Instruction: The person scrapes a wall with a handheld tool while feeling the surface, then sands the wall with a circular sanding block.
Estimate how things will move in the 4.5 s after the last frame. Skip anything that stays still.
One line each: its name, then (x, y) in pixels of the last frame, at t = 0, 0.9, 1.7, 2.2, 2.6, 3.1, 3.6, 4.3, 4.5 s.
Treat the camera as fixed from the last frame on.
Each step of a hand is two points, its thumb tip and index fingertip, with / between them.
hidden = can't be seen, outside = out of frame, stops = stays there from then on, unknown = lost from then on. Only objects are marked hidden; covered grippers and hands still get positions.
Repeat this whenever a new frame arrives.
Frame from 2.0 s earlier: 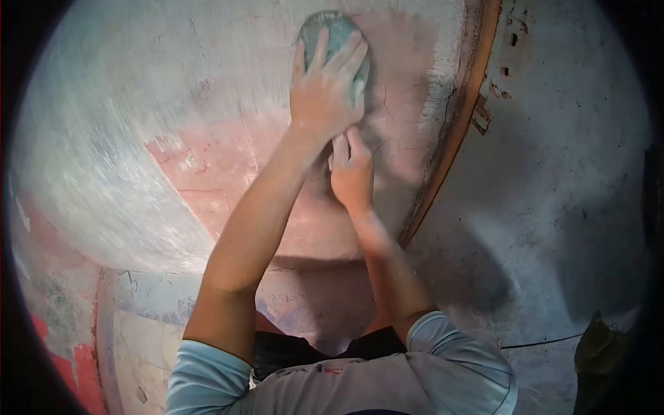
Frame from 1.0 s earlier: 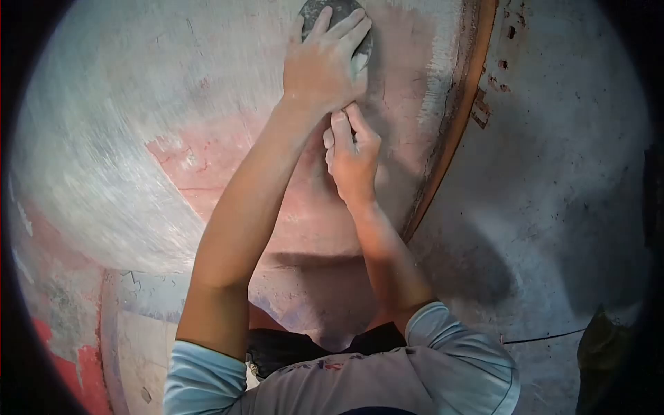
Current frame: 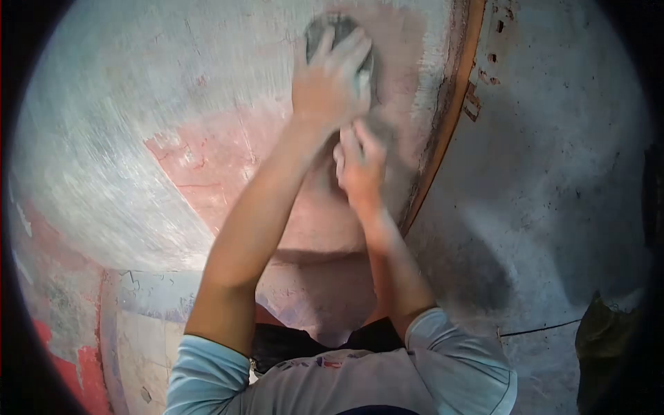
dark oval sanding paddle with handle: (339, 68) (338, 128) (338, 61) (336, 86) (332, 127) (333, 127) (340, 137) (348, 79) (345, 108)
left hand: (358, 80)/(366, 44) (356, 135)/(363, 103) (363, 64)/(369, 35) (358, 96)/(366, 68) (350, 139)/(359, 113) (349, 143)/(360, 115) (356, 151)/(369, 127) (368, 89)/(380, 62) (364, 121)/(374, 97)
right hand: (345, 134)/(339, 144) (340, 183)/(338, 180) (346, 121)/(344, 132) (340, 155)/(339, 149) (329, 195)/(333, 182) (337, 186)/(332, 193) (341, 195)/(338, 196) (352, 135)/(351, 146) (347, 168)/(342, 174)

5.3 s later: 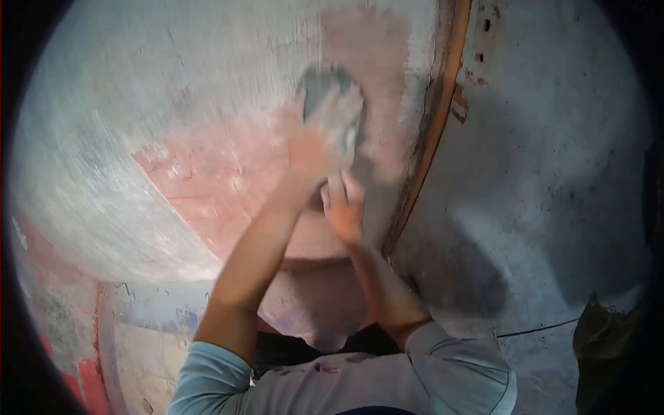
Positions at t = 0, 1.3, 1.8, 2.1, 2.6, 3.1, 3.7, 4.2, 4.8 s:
dark oval sanding paddle with handle: (330, 115) (335, 78) (341, 60) (337, 137) (337, 129) (335, 115) (333, 94) (327, 73) (324, 52)
left hand: (347, 128)/(359, 101) (359, 84)/(369, 55) (367, 71)/(377, 43) (356, 154)/(367, 127) (357, 143)/(367, 114) (361, 125)/(366, 97) (358, 108)/(368, 82) (351, 87)/(364, 59) (348, 68)/(362, 39)
right hand: (330, 176)/(331, 172) (345, 137)/(339, 141) (340, 136)/(343, 121) (340, 188)/(332, 182) (342, 185)/(340, 192) (346, 171)/(344, 180) (342, 150)/(338, 165) (335, 134)/(330, 149) (336, 112)/(334, 132)

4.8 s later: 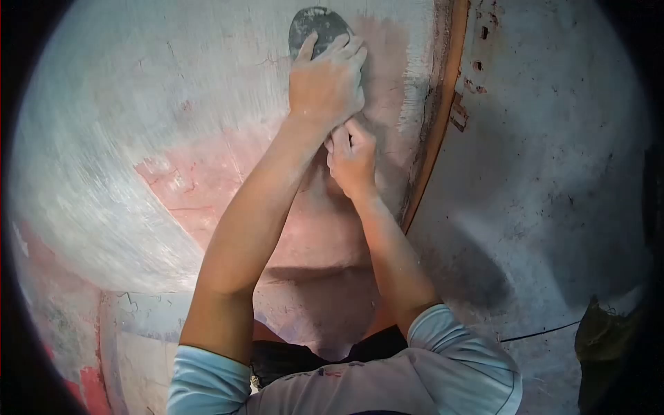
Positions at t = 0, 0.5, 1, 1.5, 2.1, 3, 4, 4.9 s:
dark oval sanding paddle with handle: (324, 64) (323, 67) (325, 77) (332, 89) (338, 103) (338, 92) (345, 82) (338, 151)
left hand: (347, 80)/(361, 51) (351, 78)/(362, 54) (352, 87)/(362, 64) (359, 99)/(370, 77) (360, 115)/(373, 91) (356, 107)/(375, 79) (363, 100)/(381, 68) (344, 195)/(359, 216)
right hand: (336, 124)/(335, 144) (336, 130)/(337, 140) (337, 138)/(340, 148) (339, 151)/(338, 161) (344, 161)/(342, 164) (341, 153)/(337, 144) (348, 146)/(346, 134) (339, 170)/(353, 131)

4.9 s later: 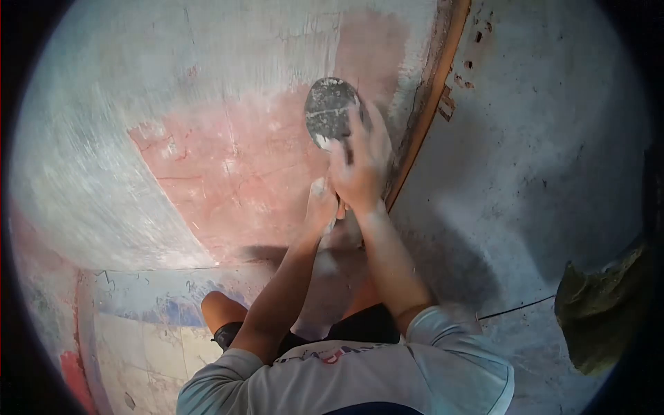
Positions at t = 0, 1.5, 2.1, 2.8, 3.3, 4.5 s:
dark oval sanding paddle with handle: (334, 127) (322, 130) (318, 107) (329, 87) (331, 102) (338, 101)
left hand: (334, 170)/(347, 191) (308, 174)/(320, 190) (303, 158)/(310, 179) (311, 130)/(324, 151) (314, 146)/(324, 157) (334, 143)/(348, 145)
right hand: (336, 142)/(354, 107) (295, 135)/(309, 101) (295, 119)/(309, 77) (302, 94)/(318, 52) (305, 113)/(320, 70) (316, 109)/(324, 71)

